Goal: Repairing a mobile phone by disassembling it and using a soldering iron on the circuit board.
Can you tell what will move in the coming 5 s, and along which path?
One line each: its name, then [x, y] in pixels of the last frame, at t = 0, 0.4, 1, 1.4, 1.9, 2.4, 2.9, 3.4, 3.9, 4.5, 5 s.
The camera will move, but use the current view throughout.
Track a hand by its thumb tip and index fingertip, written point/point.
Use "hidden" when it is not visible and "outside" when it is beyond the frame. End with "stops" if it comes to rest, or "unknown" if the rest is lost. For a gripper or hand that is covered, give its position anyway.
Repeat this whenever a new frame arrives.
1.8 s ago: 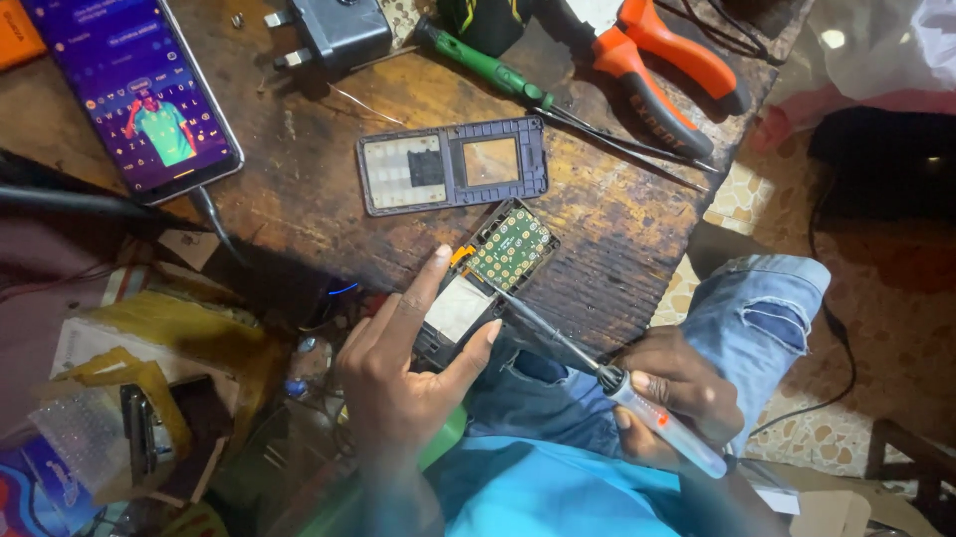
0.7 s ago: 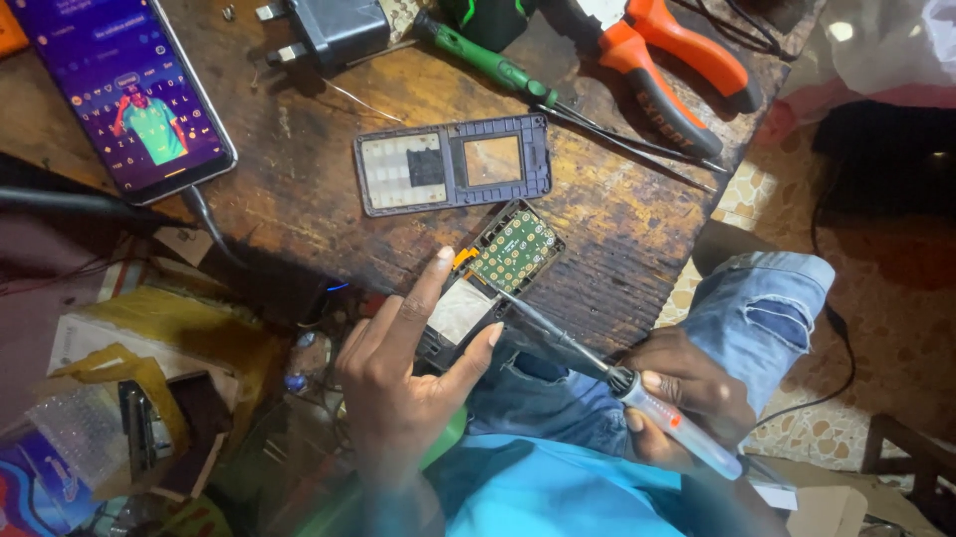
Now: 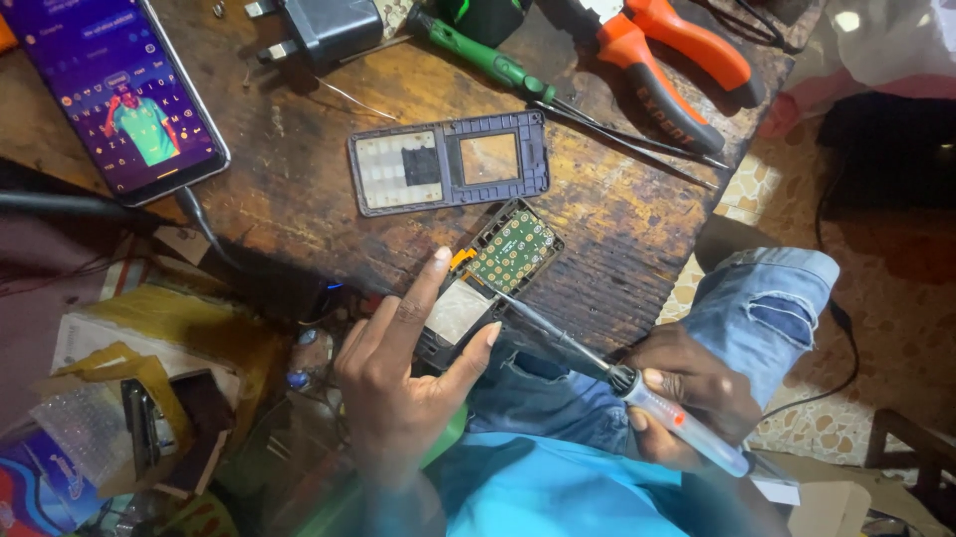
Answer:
soldering iron with translucent handle: [626, 382] [627, 381] [716, 413] [742, 444] [634, 475] [540, 455] [518, 433] [513, 418] [503, 427] [505, 413] [502, 408]
opened phone with green circuit board: [484, 285] [486, 286] [473, 247] stops
black metal tweezers: [636, 143] [636, 143] [636, 143] [636, 143] [636, 143] [636, 143] [629, 246] [622, 335] [591, 359] [586, 350] [582, 342]
left hand: [495, 325]/[441, 260] [496, 325]/[442, 260] [498, 308]/[438, 238] [508, 335]/[453, 262] outside/[679, 523] [564, 513]/[566, 483] [509, 476]/[511, 459] [509, 459]/[504, 430] [501, 453]/[510, 424] [488, 441]/[491, 464] [489, 438]/[503, 450]
right hand: [635, 406]/[652, 376] [635, 405]/[654, 373] [740, 460]/[750, 417] [792, 515]/[780, 466] [609, 438]/[638, 403] [697, 335]/[712, 336] [667, 236]/[678, 212] [661, 369]/[634, 363] [687, 353]/[641, 346] [682, 346]/[658, 347] [649, 347]/[626, 332]

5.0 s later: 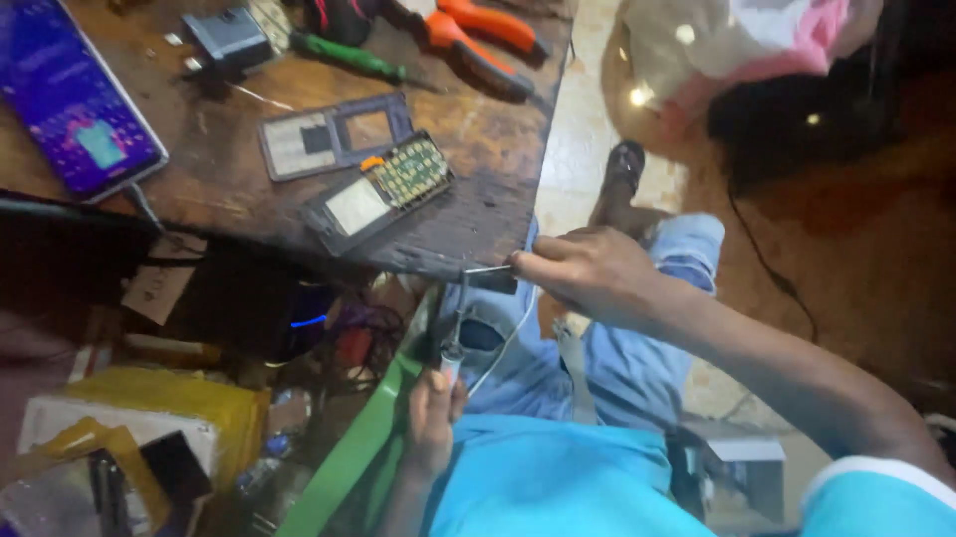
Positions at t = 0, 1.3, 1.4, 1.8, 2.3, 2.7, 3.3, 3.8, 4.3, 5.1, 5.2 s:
soldering iron with translucent handle: [451, 352] [460, 359] [465, 351] [468, 346] [458, 356] [478, 345] [629, 281] [738, 230] [648, 300] [606, 306] [603, 306]
black metal tweezers: [502, 268] [520, 271] [521, 255] [523, 186] [527, 80] [458, 106] stops
left hand: [442, 377]/[462, 395] [475, 376]/[461, 353] [471, 377]/[473, 357] [458, 373]/[478, 370] [449, 384]/[484, 393] [485, 382]/[514, 366] [677, 346]/[696, 317] [235, 162]/[278, 106] [192, 138]/[235, 117] outside outside
right hand: [556, 258]/[527, 241] [576, 255]/[557, 257] [574, 261]/[558, 260] [566, 259]/[543, 249] [544, 145]/[517, 94] [520, 162]/[539, 156] [730, 318]/[677, 292] [794, 286]/[765, 247] [728, 334]/[692, 300] [684, 337]/[652, 304] [680, 337]/[649, 303]

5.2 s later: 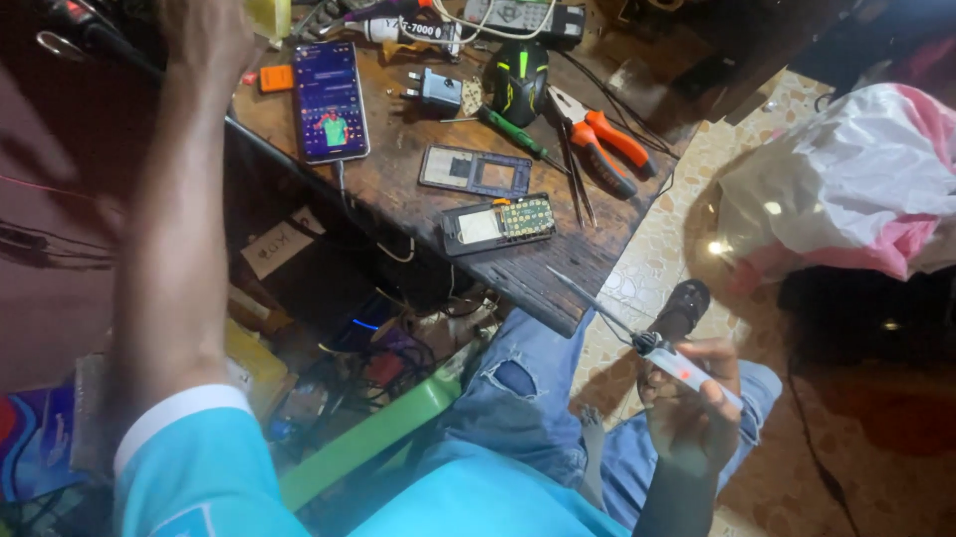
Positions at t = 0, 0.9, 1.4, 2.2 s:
soldering iron with translucent handle: [647, 343] [641, 334] [617, 307] [572, 296]
right hand: [705, 386]/[685, 354] [685, 378]/[672, 341] [607, 320]/[638, 306] [570, 315]/[594, 295]

